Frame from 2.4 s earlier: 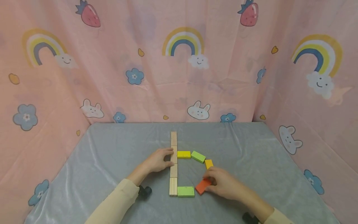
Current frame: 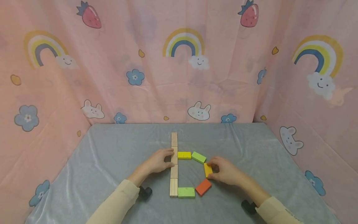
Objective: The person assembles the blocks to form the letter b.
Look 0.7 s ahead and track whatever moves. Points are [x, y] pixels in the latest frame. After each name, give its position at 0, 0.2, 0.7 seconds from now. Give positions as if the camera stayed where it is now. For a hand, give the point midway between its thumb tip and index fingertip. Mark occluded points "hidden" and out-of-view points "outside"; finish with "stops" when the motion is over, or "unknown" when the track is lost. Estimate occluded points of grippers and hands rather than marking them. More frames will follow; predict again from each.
right hand: [211, 171] [212, 170] [216, 165]

